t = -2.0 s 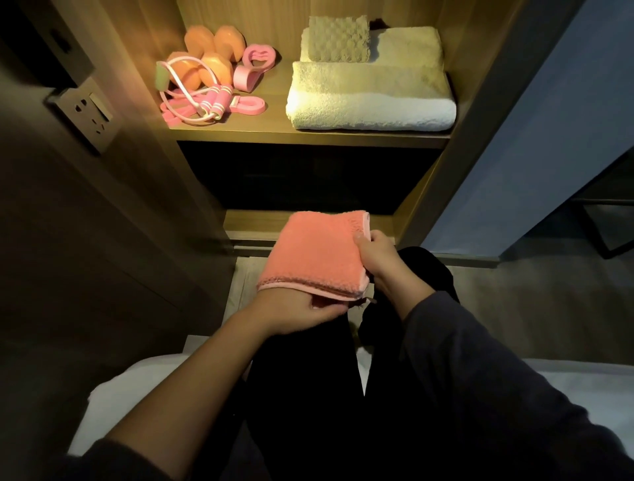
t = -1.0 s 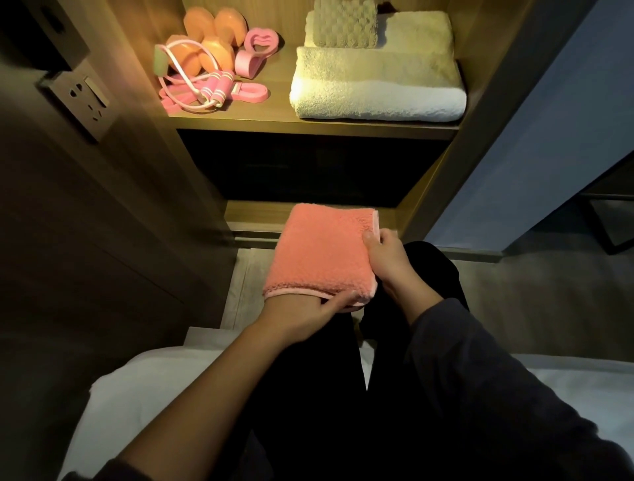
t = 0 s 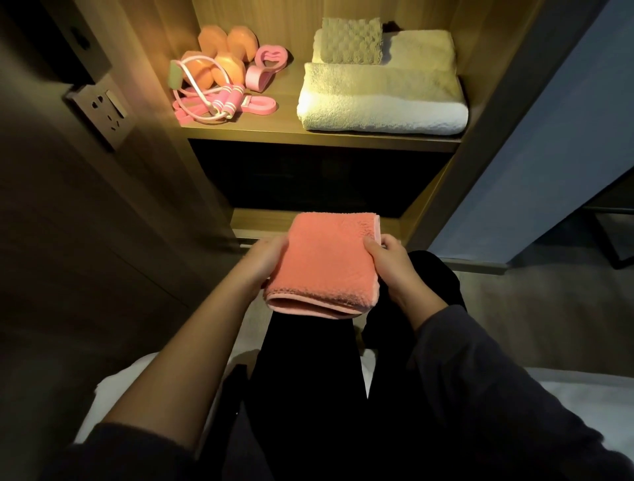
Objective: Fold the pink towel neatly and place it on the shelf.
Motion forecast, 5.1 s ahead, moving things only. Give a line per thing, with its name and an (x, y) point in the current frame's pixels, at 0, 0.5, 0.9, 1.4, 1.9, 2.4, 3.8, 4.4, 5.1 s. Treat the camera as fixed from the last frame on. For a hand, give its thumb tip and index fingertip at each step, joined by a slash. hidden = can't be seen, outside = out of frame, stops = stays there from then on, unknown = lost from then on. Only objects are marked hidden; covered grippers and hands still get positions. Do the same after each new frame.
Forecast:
pink towel: (326, 262) (332, 250) (338, 243) (368, 217) (373, 190) (370, 180) (356, 228) (381, 212) (362, 188)
left hand: (292, 237)/(297, 253) (297, 215)/(303, 234) (298, 191)/(301, 196) (329, 205)/(326, 210) (318, 194)/(319, 193) (326, 199)/(319, 169) (326, 162)/(329, 175) (347, 198)/(340, 200) (326, 178)/(322, 181)
right hand: (367, 234)/(364, 237) (372, 218)/(366, 222) (381, 197)/(374, 216) (424, 187)/(411, 199) (424, 198)/(423, 198) (405, 209)/(414, 192) (397, 181)/(383, 194) (413, 183)/(411, 188) (402, 183)/(401, 196)

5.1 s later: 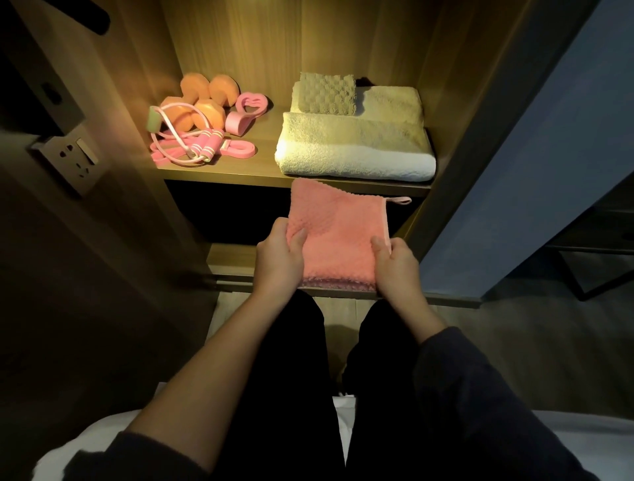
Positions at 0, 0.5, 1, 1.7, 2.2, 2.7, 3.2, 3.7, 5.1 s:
pink towel: (338, 236) (361, 190) (389, 131) (388, 128) (387, 135) (385, 146) (390, 135) stops
left hand: (302, 226)/(297, 229) (326, 183)/(324, 183) (357, 122)/(357, 123) (375, 126)/(367, 141) (369, 141)/(360, 123) (381, 131)/(370, 113) (371, 137)/(363, 128) (372, 141)/(365, 125) (379, 137)/(378, 124)
right hand: (376, 232)/(375, 244) (399, 186)/(399, 199) (433, 123)/(433, 118) (403, 121)/(404, 139) (391, 143)/(401, 125) (386, 131)/(398, 115) (414, 135)/(411, 144) (423, 146)/(415, 163) (398, 139)/(397, 145)

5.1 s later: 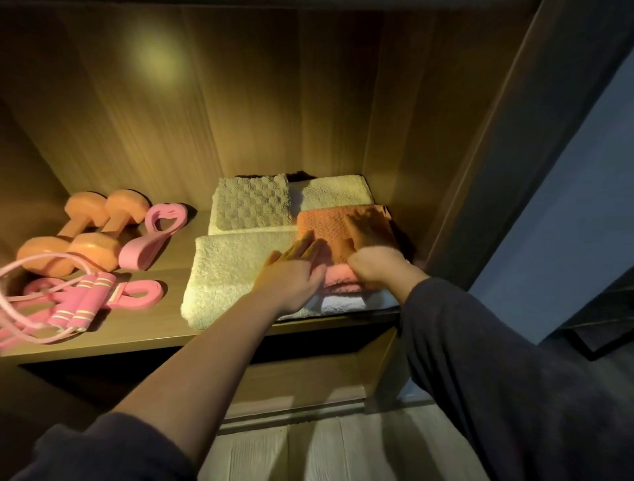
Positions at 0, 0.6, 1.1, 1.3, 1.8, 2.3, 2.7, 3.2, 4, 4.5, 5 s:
pink towel: (343, 247) (345, 251) (350, 254) (344, 255) (343, 253) (362, 243) stops
small grey waffle-textured towel: (253, 202) (253, 202) (253, 202) (253, 202) (253, 202) (253, 202) (252, 199) (248, 197) (249, 261) (254, 263) (255, 264)
left hand: (325, 264)/(322, 239) (318, 213)/(313, 215) (325, 228)/(321, 203) (327, 244)/(319, 222) (326, 267)/(311, 238) (249, 237)/(236, 202) (251, 225)/(237, 191) (230, 210)/(240, 186) (218, 291)/(224, 252) (246, 260)/(243, 231) (242, 261)/(223, 233)
right hand: (350, 255)/(352, 256) (339, 252)/(344, 225) (349, 267)/(347, 262) (346, 257)/(348, 241) (346, 251)/(353, 225) (295, 230)/(296, 195) (281, 221)/(273, 189) (283, 208)/(268, 185) (279, 284)/(266, 249) (260, 264)/(261, 232) (263, 260)/(267, 237)

